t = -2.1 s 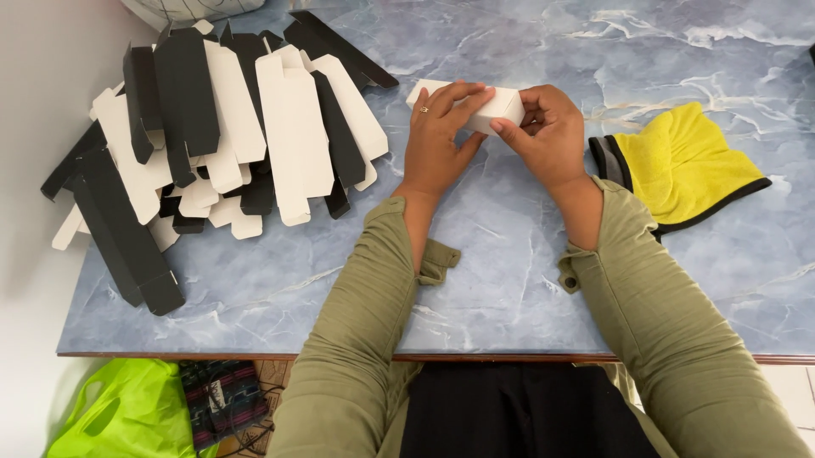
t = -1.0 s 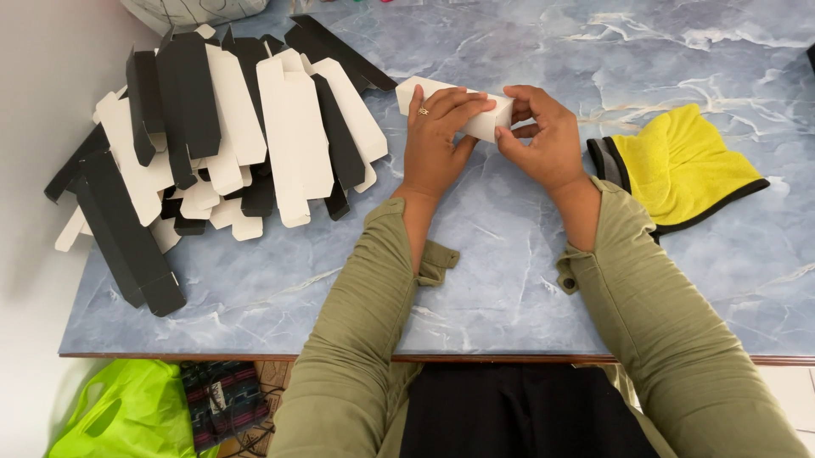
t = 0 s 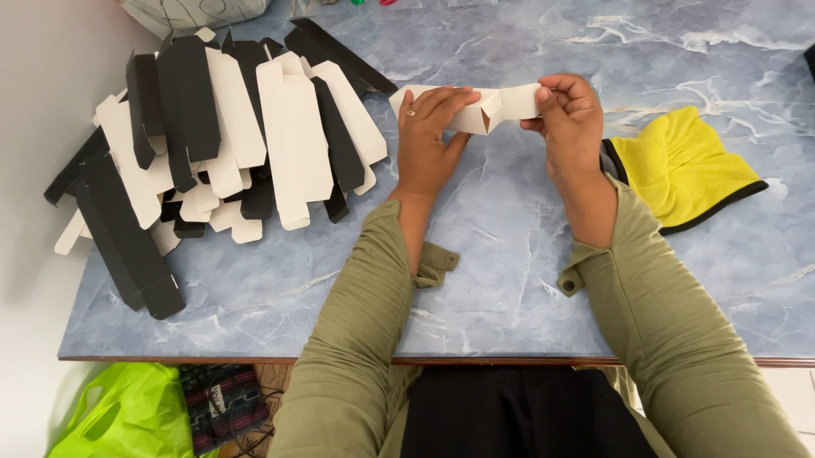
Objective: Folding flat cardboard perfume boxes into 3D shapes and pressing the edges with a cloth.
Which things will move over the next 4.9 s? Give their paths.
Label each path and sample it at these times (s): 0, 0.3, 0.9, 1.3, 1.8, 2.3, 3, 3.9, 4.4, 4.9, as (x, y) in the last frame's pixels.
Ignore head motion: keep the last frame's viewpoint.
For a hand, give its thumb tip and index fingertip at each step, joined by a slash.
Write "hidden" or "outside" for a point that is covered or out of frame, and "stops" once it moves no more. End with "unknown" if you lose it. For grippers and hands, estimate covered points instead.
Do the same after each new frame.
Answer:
white cardboard perfume box: (463, 109) (467, 112) (459, 108) (460, 106) (458, 106) (460, 86) (438, 95) (455, 91) (455, 89) (464, 95)
left hand: (467, 129)/(477, 98) (468, 133)/(481, 103) (459, 128)/(471, 96) (456, 128)/(467, 92) (459, 127)/(470, 91) (462, 109)/(437, 74) (418, 94)/(392, 74) (491, 132)/(503, 101) (493, 138)/(509, 112) (481, 142)/(508, 113)
right hand: (541, 87)/(542, 84) (539, 95)/(544, 83) (520, 126)/(504, 126) (515, 130)/(488, 119) (509, 130)/(496, 91) (486, 128)/(519, 71) (492, 139)/(496, 98) (489, 124)/(497, 101) (500, 135)/(512, 95) (527, 127)/(527, 88)

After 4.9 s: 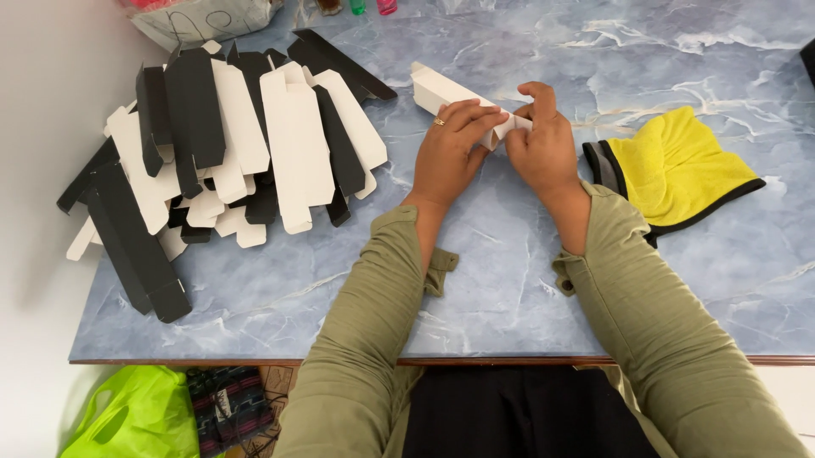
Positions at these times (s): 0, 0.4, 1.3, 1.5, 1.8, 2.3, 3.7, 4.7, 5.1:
white cardboard perfume box: (461, 100) (457, 99) (452, 97) (453, 96) (447, 96) (442, 93) (451, 93) (465, 106) (458, 105)
left hand: (479, 146)/(505, 117) (468, 132)/(487, 101) (465, 133)/(484, 99) (466, 132)/(484, 99) (465, 132)/(480, 99) (460, 123)/(467, 89) (459, 126)/(480, 90) (454, 117)/(405, 76) (443, 109)/(403, 74)
right hand: (524, 130)/(523, 92) (531, 94)/(527, 95) (506, 126)/(492, 89) (498, 127)/(494, 88) (498, 127)/(488, 120) (496, 132)/(477, 105) (495, 132)/(493, 115) (484, 132)/(525, 74) (487, 137)/(491, 95)

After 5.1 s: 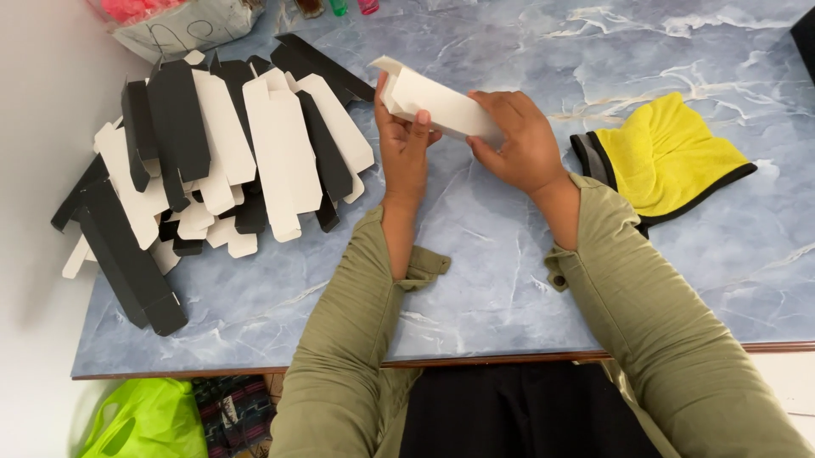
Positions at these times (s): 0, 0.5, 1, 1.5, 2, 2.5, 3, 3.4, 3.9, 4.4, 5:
white cardboard perfume box: (441, 106) (438, 105) (426, 119) (459, 139) (488, 146) (494, 142) (495, 154) (502, 145) (489, 153) (487, 166) (494, 137)
yellow cloth with black trim: (662, 156) (662, 156) (662, 156) (662, 156) (662, 156) (662, 156) (686, 168) (554, 190) (529, 138) (520, 115) (507, 179)
left hand: (425, 111)/(383, 77) (445, 115)/(437, 114) (396, 97)/(404, 100) (443, 108)/(445, 121) (485, 145)/(476, 162) (491, 169)/(472, 115) (487, 182)/(488, 152) (496, 198)/(485, 165) (504, 206)/(491, 161) (493, 255)/(498, 220) (508, 244)/(503, 241)
right hand: (472, 136)/(473, 93) (458, 144)/(470, 122) (448, 151)/(459, 150) (461, 134)/(464, 139) (498, 100)/(500, 98) (492, 125)/(520, 91) (603, 144)/(623, 128) (496, 201)/(485, 165) (491, 125)/(483, 95) (484, 99)/(481, 72) (465, 191)/(452, 166)

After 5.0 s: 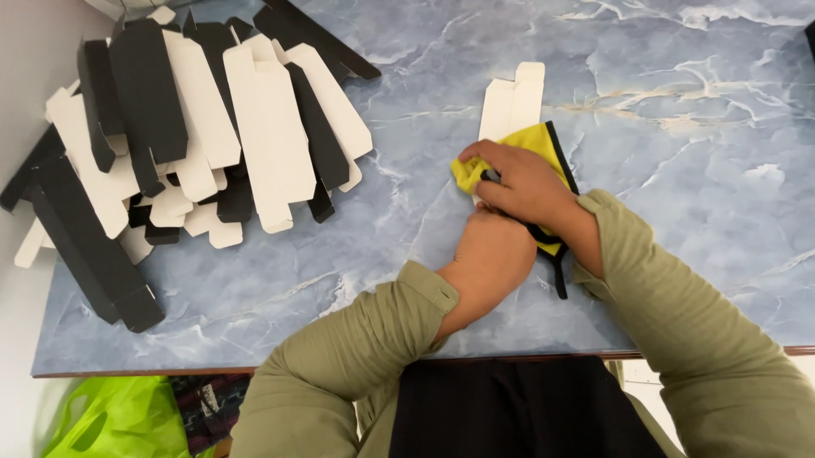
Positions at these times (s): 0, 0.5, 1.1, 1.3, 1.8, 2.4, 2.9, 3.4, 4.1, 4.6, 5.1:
white cardboard perfume box: (507, 127) (503, 116) (492, 165) (504, 111) (493, 172) (508, 127) (500, 160) (489, 187) (505, 114) (501, 159) (509, 154)
yellow cloth with black trim: (530, 178) (520, 163) (523, 113) (517, 147) (517, 130) (511, 160) (538, 106) (517, 135) (525, 151) (556, 114) (572, 135)
left hand: (516, 242)/(510, 238) (514, 241)/(502, 218) (508, 253)/(510, 218) (515, 259)/(506, 218) (507, 255)/(510, 219) (505, 270)/(506, 275) (501, 257)/(509, 221) (527, 260)/(507, 220) (512, 255)/(511, 219) (508, 258)/(511, 222) (502, 201)/(460, 158)
right hand: (476, 186)/(461, 157) (470, 158)/(468, 126) (477, 96)/(480, 76) (464, 147)/(461, 121) (471, 120)/(466, 92) (457, 191)/(441, 163) (485, 94)/(488, 68) (457, 140)/(453, 110) (460, 183)/(440, 158) (502, 89)/(503, 74) (504, 121)/(513, 96)

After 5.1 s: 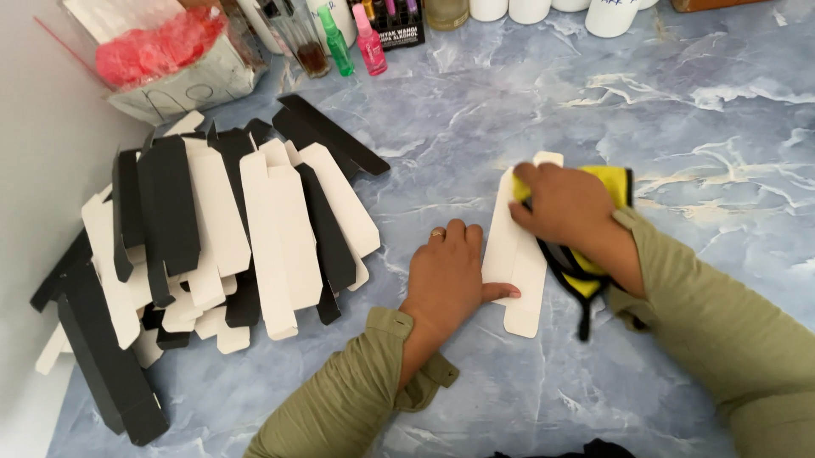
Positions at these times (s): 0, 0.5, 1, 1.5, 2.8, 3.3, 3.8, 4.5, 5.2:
white cardboard perfume box: (518, 244) (526, 227) (532, 226) (523, 196) (501, 211) (501, 205) (497, 209) (498, 204) (489, 214)
yellow cloth with black trim: (583, 226) (605, 295) (608, 307) (588, 287) (575, 218) (566, 229) (561, 228) (567, 240) (528, 187)
left hand: (514, 294)/(467, 248) (512, 273)/(485, 236) (507, 263)/(480, 219) (514, 251)/(499, 202) (528, 322)/(519, 274) (536, 319)/(518, 275) (533, 319)/(518, 274) (536, 320)/(519, 274) (538, 309)/(515, 279)
right hand: (512, 205)/(521, 178) (535, 251)/(545, 237) (557, 250)/(569, 237) (523, 240)/(539, 212) (518, 205)/(505, 166) (516, 237)/(497, 209) (509, 221)/(491, 209) (507, 238)/(492, 235) (480, 155)/(480, 146)

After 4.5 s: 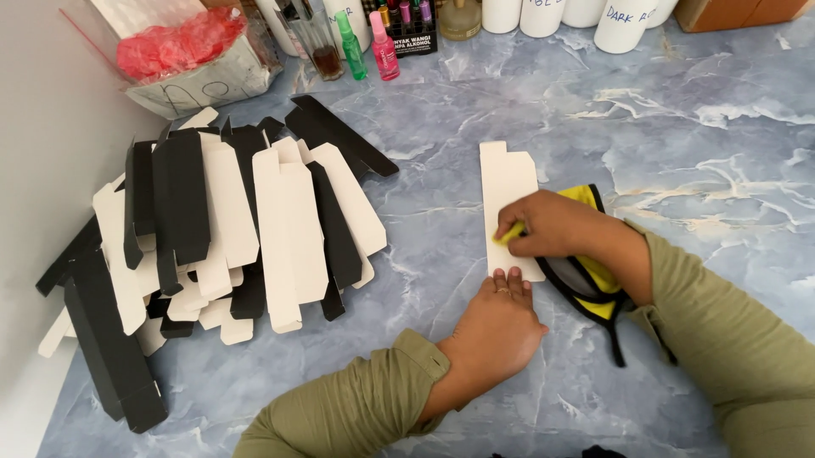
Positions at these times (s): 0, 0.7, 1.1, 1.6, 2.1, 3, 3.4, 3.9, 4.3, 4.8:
white cardboard perfume box: (508, 211) (499, 220) (510, 209) (498, 232) (495, 227) (509, 201) (529, 171) (537, 187) (538, 181) (541, 179)
yellow cloth with black trim: (579, 248) (542, 194) (570, 276) (522, 196) (537, 216) (662, 267) stops
left hand: (542, 328)/(526, 282) (546, 317)/(523, 287) (539, 306)/(524, 304) (521, 308)/(526, 294) (522, 288)/(523, 304) (514, 238)/(488, 194) (522, 237)/(509, 195) (533, 246)/(535, 211) (486, 220)/(491, 188) (510, 233)/(509, 199)
right hand: (517, 245)/(501, 242) (492, 163)/(493, 154) (506, 258)/(499, 242) (477, 163)/(481, 157) (485, 178)/(489, 170) (522, 245)/(532, 208) (528, 237)/(529, 199) (554, 226)/(541, 205) (537, 237)/(556, 193) (547, 233)/(573, 194)

